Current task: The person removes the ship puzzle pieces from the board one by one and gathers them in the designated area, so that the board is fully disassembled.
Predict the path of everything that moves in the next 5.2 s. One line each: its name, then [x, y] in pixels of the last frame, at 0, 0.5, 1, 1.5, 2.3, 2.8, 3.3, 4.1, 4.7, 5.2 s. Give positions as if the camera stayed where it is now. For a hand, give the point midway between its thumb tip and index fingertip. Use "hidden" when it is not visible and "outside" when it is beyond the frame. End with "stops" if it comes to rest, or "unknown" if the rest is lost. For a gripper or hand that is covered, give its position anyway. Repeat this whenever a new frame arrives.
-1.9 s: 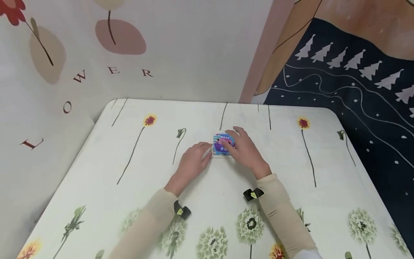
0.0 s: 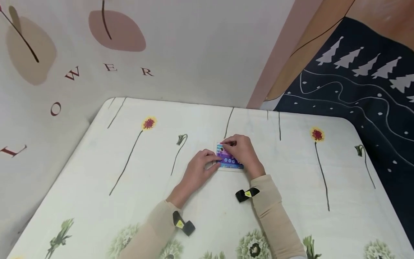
light blue striped puzzle piece with dark spot: [221, 148] [221, 148] [221, 148] [221, 148] [220, 145] [220, 145] [221, 145] [231, 145] [261, 151] [261, 152]
right hand: [216, 144] [217, 144] [218, 144] [217, 142] [217, 143] [217, 143] [217, 142] [228, 139] [258, 147] [258, 148]

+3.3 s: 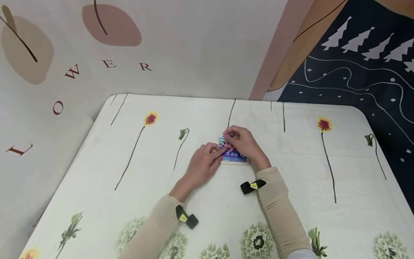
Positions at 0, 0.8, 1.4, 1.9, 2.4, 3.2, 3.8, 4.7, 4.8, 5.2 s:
light blue striped puzzle piece with dark spot: [223, 140] [232, 139] [264, 144] stops
right hand: [219, 136] [230, 133] [261, 140] [261, 141] [257, 136] [219, 140] [220, 142] [222, 141] stops

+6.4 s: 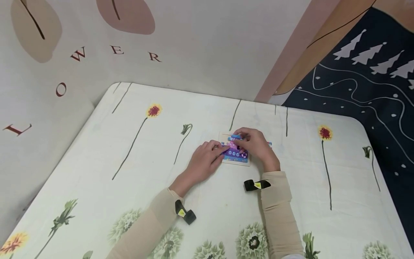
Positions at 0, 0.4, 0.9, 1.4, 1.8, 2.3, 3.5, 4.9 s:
blue and pink puzzle piece with ship windows: [235, 137] [234, 138] [264, 139] [285, 149] stops
right hand: [228, 138] [230, 136] [265, 139] [284, 148] [284, 148] [284, 149] [235, 145] [235, 144]

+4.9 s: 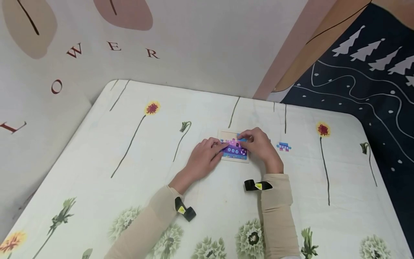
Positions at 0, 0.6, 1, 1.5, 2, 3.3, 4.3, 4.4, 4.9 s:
blue sky corner puzzle piece: [243, 140] [242, 139] [241, 137] [241, 136] [242, 136] [281, 140] [304, 149] stops
right hand: [234, 141] [234, 141] [233, 140] [237, 135] [238, 135] [278, 136] [302, 148] stops

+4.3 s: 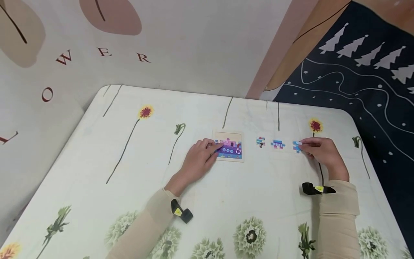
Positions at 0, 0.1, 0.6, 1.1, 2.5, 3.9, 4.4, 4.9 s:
right hand: [296, 145] [295, 145] [294, 145] [248, 128] [213, 140] stops

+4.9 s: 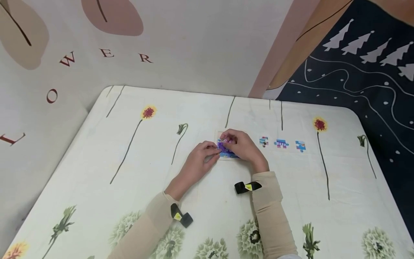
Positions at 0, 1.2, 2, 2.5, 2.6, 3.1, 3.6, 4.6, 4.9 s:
purple ship bow puzzle piece: [222, 145] [223, 143] [243, 154] [265, 161] [264, 160] [265, 157] stops
right hand: [217, 141] [220, 141] [240, 151] [262, 158] [261, 157] [261, 155] [261, 155] [255, 144] [233, 135]

